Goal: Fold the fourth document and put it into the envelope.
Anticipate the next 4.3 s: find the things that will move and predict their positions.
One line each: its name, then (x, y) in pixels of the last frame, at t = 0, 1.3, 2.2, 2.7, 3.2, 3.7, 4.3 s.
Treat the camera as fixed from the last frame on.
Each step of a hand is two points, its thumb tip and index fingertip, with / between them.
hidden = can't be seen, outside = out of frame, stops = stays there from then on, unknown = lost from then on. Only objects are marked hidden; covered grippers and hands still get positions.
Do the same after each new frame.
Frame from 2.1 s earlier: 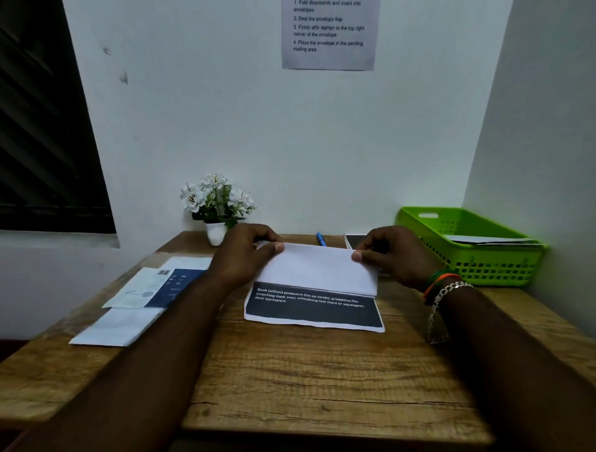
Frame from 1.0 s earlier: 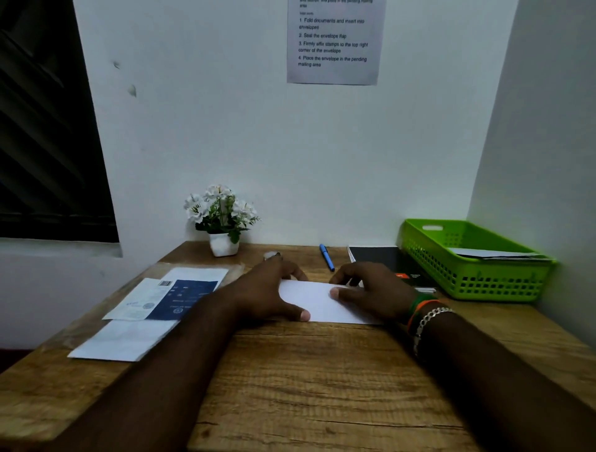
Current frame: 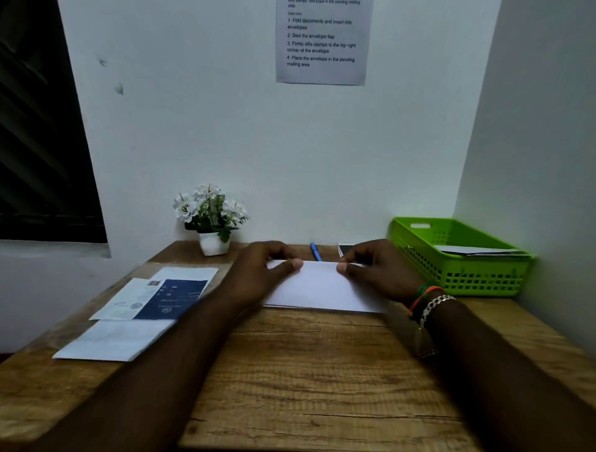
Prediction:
folded printed paper document: (321, 287) (320, 310) stops
white envelope: (121, 332) (158, 337) (115, 328) (67, 314) (222, 250) (273, 265) (270, 284)
left hand: (299, 261)/(298, 263) (169, 302)/(172, 298) (47, 308)/(100, 316) outside/(37, 248) (252, 302)/(244, 151) (300, 302)/(303, 212) (316, 318)/(315, 234)
right hand: (340, 267)/(342, 271) (290, 282)/(292, 283) (101, 357)/(121, 349) (60, 290)/(78, 285) (321, 190)/(326, 183) (335, 252)/(322, 243) (333, 264)/(325, 272)

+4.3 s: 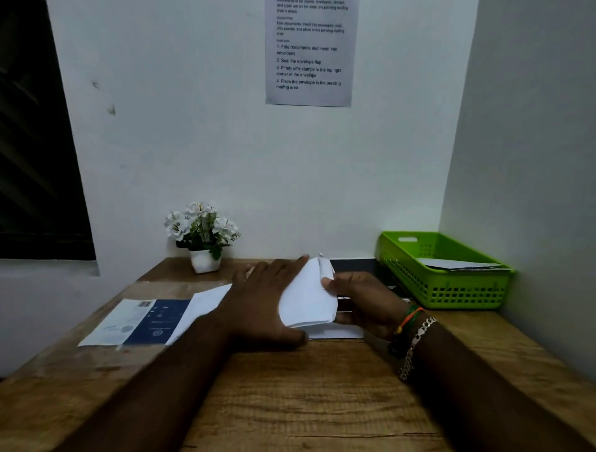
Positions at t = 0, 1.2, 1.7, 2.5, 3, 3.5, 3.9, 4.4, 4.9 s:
folded printed paper document: (326, 332) (326, 332) (326, 332) (361, 252) (346, 266) (334, 279) (329, 283) hidden hidden
white envelope: (261, 303) (257, 303) (256, 305) (235, 292) (228, 290) (244, 299) (246, 299) (251, 299) (253, 298)
left hand: (307, 336)/(305, 253) (299, 334)/(304, 252) (287, 331)/(303, 265) (277, 315)/(275, 246) (272, 309)/(264, 241) (293, 324)/(292, 251) (296, 321)/(292, 252) (302, 322)/(297, 250) (302, 323)/(298, 249)
right hand: (323, 281)/(315, 289) (323, 294)/(316, 282) (333, 287)/(331, 289) (390, 249)/(395, 249) (382, 256)/(383, 252) (360, 265)/(357, 258) (338, 270)/(324, 273) (325, 282)/(331, 277) (324, 286)/(334, 271)

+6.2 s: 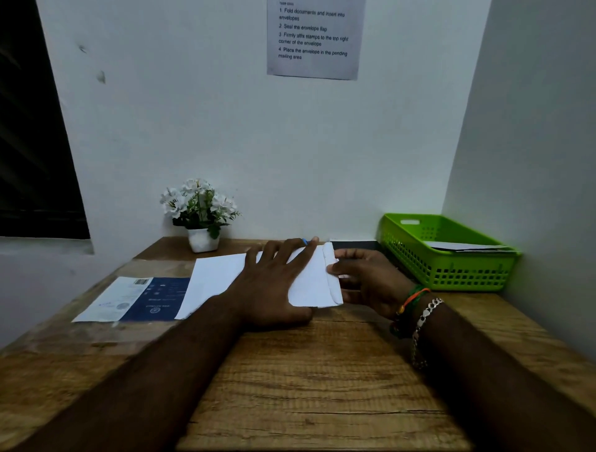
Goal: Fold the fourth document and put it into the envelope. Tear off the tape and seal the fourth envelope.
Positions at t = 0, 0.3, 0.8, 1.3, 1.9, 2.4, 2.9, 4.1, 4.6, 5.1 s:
white envelope: (259, 281) (270, 269) (315, 218) (289, 288) (292, 307) stops
small roll of stamp tape: hidden hidden hidden (266, 251) (266, 251) (270, 251) (290, 242) (267, 256) hidden hidden
left hand: (314, 310)/(314, 235) (336, 286)/(327, 228) (302, 204)/(300, 184) (218, 279)/(219, 266) (252, 278)/(262, 266) (264, 259)/(274, 242) (284, 251)/(298, 238) (268, 261)/(266, 245) (311, 232)/(314, 234) (325, 242)/(325, 244)
right hand: (326, 272)/(327, 261) (336, 259)/(339, 252) (305, 229)/(302, 210) (361, 290)/(365, 281) (339, 273)/(345, 275) (286, 252)/(281, 244) (311, 252)/(308, 244) (316, 249)/(326, 247) (319, 248)/(324, 240) (330, 250)/(332, 249)

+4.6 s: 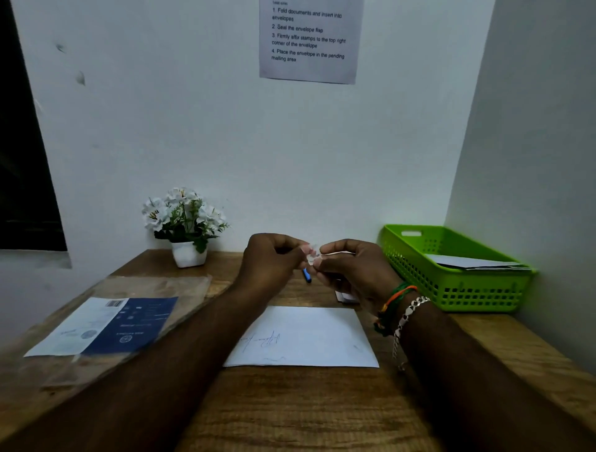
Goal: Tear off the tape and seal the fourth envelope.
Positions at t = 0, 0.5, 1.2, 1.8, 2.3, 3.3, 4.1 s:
small postage stamp: (313, 255) (323, 268) (346, 310) (340, 310) (339, 311) (350, 315) (350, 315)
left hand: (306, 247)/(310, 250) (322, 259)/(322, 261) (345, 319)/(340, 306) (329, 307)/(340, 302) (329, 309)/(340, 308) (345, 313)/(341, 310) (344, 311)/(343, 309)
right hand: (315, 267)/(320, 256) (328, 269)/(330, 267) (350, 309)/(358, 313) (341, 311)/(356, 306) (335, 316)/(351, 298) (351, 318)/(361, 313) (350, 317)/(362, 313)

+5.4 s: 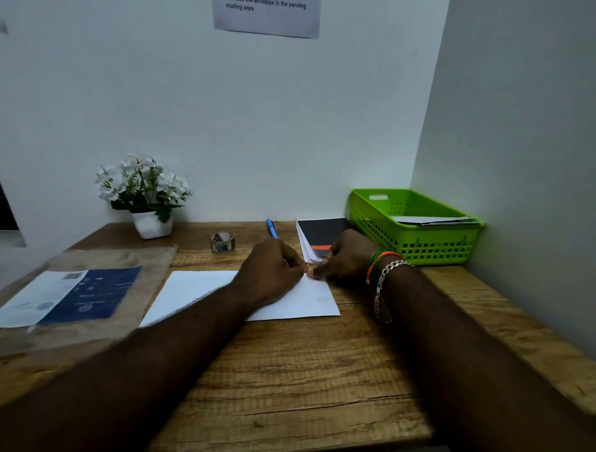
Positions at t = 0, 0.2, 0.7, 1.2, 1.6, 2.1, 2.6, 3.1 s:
white envelope: (242, 296) (242, 296) (242, 296) (241, 296) (241, 296) (263, 299) (261, 294) (277, 285)
small postage stamp: (311, 273) (313, 274) (311, 272) (311, 274) (309, 275) (320, 276) (324, 275) (364, 257)
left hand: (298, 268)/(305, 266) (298, 269)/(305, 267) (299, 272)/(308, 271) (187, 277)/(160, 263) (170, 274)/(160, 264) (217, 282)/(198, 266) (205, 270)/(200, 245) (211, 244)/(208, 230)
right hand: (307, 274)/(327, 272) (310, 276)/(330, 275) (309, 273)/(321, 265) (299, 292)/(319, 292) (298, 291)/(314, 275) (316, 296)/(325, 276) (317, 299)/(325, 268) (364, 274)/(359, 269)

